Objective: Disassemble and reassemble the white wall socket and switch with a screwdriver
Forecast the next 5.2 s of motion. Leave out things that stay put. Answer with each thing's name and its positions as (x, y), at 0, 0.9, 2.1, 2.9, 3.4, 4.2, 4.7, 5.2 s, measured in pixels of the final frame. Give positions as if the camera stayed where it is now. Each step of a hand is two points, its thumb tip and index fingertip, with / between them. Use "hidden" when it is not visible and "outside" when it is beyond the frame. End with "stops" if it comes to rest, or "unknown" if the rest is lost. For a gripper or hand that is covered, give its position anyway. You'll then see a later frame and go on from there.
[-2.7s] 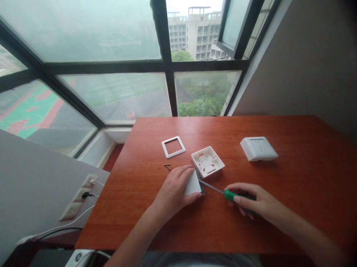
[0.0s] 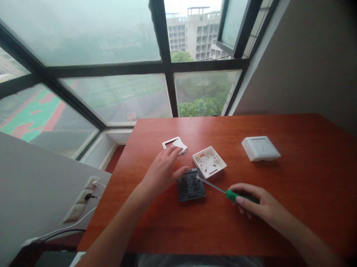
green-handled screwdriver: (231, 195) (225, 163) (223, 166) (225, 166) (224, 165) (224, 166) (225, 164) (223, 156)
dark grey switch module: (191, 186) (208, 161) (209, 165) stops
small metal screw: (167, 166) (167, 166) (167, 166) (168, 166) (179, 168) (181, 166) (213, 154) (212, 154)
small metal screw: (170, 170) (170, 170) (170, 170) (169, 170) (179, 170) (181, 168) hidden hidden
left hand: (186, 168)/(185, 151) (212, 172)/(210, 151) (217, 177)/(216, 157) (165, 170)/(169, 169) (175, 169)/(175, 172) (179, 165)/(180, 167) (210, 160)/(217, 161) (212, 164)/(216, 159)
right hand: (235, 198)/(228, 192) (227, 165)/(223, 161) (226, 169)/(222, 165) (227, 169)/(223, 165) (228, 169)/(223, 165) (228, 168)/(223, 164) (228, 168)/(224, 164) (216, 162)/(218, 165)

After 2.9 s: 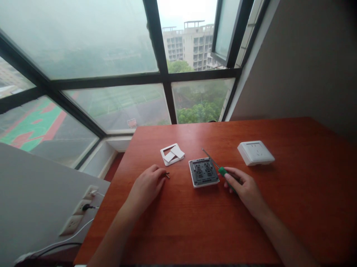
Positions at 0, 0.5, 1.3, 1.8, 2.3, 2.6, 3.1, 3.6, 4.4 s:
green-handled screwdriver: (223, 171) (222, 171) (222, 171) (223, 170) (219, 162) (217, 160) (221, 157) (218, 168) (216, 170)
small metal screw: (167, 173) (177, 175) (179, 173) (209, 160) (208, 160) (207, 159) (206, 159) hidden hidden
small metal screw: (168, 177) (178, 176) (179, 175) hidden hidden hidden hidden hidden hidden
left hand: (164, 177)/(167, 176) (174, 176)/(174, 179) (177, 172)/(178, 173) (207, 166)/(213, 166) (209, 169)/(213, 165) (210, 169)/(213, 169) (203, 165)/(207, 163) (201, 163)/(205, 162) (201, 161)/(202, 158)
right hand: (225, 174)/(221, 170) (225, 174)/(221, 170) (225, 174)/(221, 170) (226, 173)/(222, 170) (213, 168)/(216, 170) (211, 166)/(214, 173) (215, 165)/(214, 160) (216, 183)/(208, 159) (212, 184)/(206, 160)

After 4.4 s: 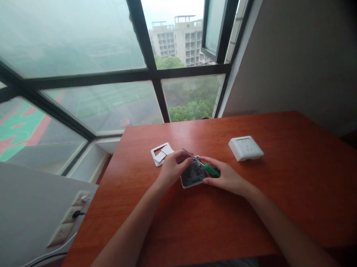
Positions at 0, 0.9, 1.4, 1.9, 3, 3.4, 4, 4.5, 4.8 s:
green-handled screwdriver: (208, 168) (202, 168) (202, 168) (210, 162) (208, 163) (209, 159) (204, 158) stops
small metal screw: hidden (186, 154) (193, 160) (201, 166) (200, 170) hidden hidden hidden hidden
left hand: (193, 160)/(194, 157) (187, 154)/(186, 152) (189, 156)/(188, 155) (198, 168)/(203, 168) (200, 170)/(201, 170) (191, 179)/(194, 163) (193, 184)/(194, 165) stops
right hand: (204, 182)/(198, 158) (203, 186)/(195, 159) (203, 186)/(196, 159) (206, 174)/(204, 153) (204, 176)/(203, 154) (206, 167)/(203, 155) (200, 164)/(199, 159) stops

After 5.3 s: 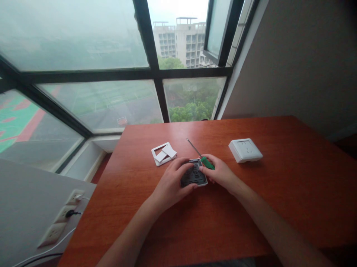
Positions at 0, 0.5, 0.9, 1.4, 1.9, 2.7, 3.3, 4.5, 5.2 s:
green-handled screwdriver: (204, 159) (202, 162) (199, 163) (198, 164) (198, 164) (199, 163) (202, 161) (231, 161) (227, 159)
right hand: (199, 168)/(199, 159) (201, 169)/(203, 171) (202, 169)/(203, 172) (202, 169)/(202, 171) (204, 170)/(203, 171) (203, 171)/(203, 172) (204, 168)/(205, 168) (232, 160)/(235, 156) (226, 157)/(231, 153)

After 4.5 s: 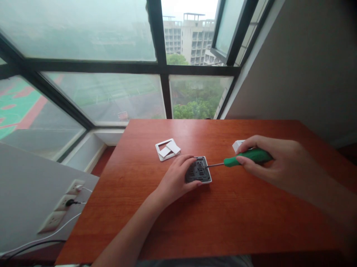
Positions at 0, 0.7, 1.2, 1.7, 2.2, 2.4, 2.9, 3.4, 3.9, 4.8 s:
green-handled screwdriver: (237, 160) (234, 157) (232, 155) (240, 155) (241, 158) (242, 158) (243, 161) (242, 162) (248, 163) (245, 163)
dark grey switch module: (197, 171) (198, 170) (197, 170) (196, 171) (196, 170) (196, 170) (199, 176) stops
white mounting box: (199, 174) (199, 173) (199, 173) (197, 174) (198, 173) (198, 173) (200, 179) stops
left hand: (200, 184)/(200, 161) (200, 184)/(200, 161) (199, 183)/(200, 161) (197, 182)/(199, 160) (196, 184)/(201, 160) (196, 175)/(199, 160) (196, 188)/(206, 168) (191, 186)/(209, 168) (191, 185)/(207, 161) (191, 189)/(210, 166)
right hand: (239, 159)/(242, 155) (233, 155)/(238, 152) (227, 153)/(234, 149) (237, 150)/(245, 148) (239, 153)/(245, 151) (240, 154)/(245, 151) (241, 158)/(245, 154) (240, 160)/(245, 157) (247, 160)/(253, 158) (246, 160)/(251, 158)

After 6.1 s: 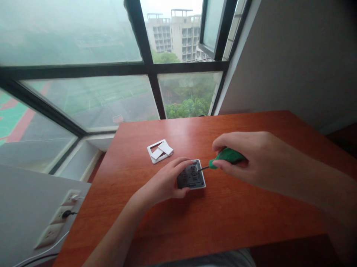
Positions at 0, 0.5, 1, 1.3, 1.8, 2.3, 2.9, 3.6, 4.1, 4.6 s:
green-handled screwdriver: (220, 159) (213, 157) (210, 153) (208, 151) (207, 154) (208, 155) stops
right hand: (219, 159)/(218, 154) (208, 151)/(211, 148) (205, 147)/(204, 139) (205, 143)/(203, 137) (204, 149)/(202, 142) (209, 154)/(201, 146) (201, 150)/(205, 140) (208, 148)/(205, 142) (203, 150)/(205, 144) (200, 149)/(209, 138)

